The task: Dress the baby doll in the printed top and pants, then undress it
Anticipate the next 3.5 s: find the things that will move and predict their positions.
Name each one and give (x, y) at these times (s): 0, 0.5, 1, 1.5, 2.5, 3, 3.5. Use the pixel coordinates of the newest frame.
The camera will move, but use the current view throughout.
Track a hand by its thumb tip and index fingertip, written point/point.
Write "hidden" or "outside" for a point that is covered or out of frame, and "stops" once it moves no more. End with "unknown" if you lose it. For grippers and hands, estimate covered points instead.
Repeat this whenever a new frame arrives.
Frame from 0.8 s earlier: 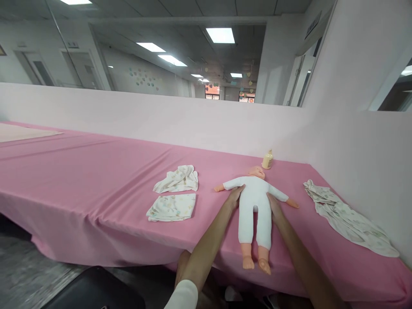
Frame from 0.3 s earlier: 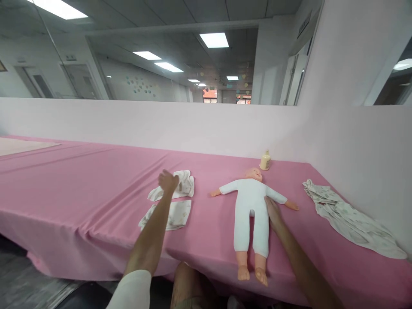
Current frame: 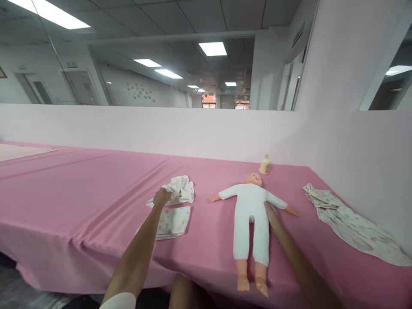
white printed baby top: (176, 191) (207, 190) (231, 232) (237, 238) (243, 258) (229, 295) (206, 294)
left hand: (177, 186)/(172, 189) (201, 154)/(194, 146) (238, 208)/(242, 167) (236, 212)/(243, 185) (201, 208)/(207, 215) (163, 244)/(173, 253) (126, 211)/(132, 206)
right hand: (265, 202)/(260, 201) (237, 203)/(240, 189) (241, 212)/(239, 195) (256, 208)/(245, 206) (294, 227)/(279, 224) (308, 288)/(291, 270) (278, 238)/(294, 250)

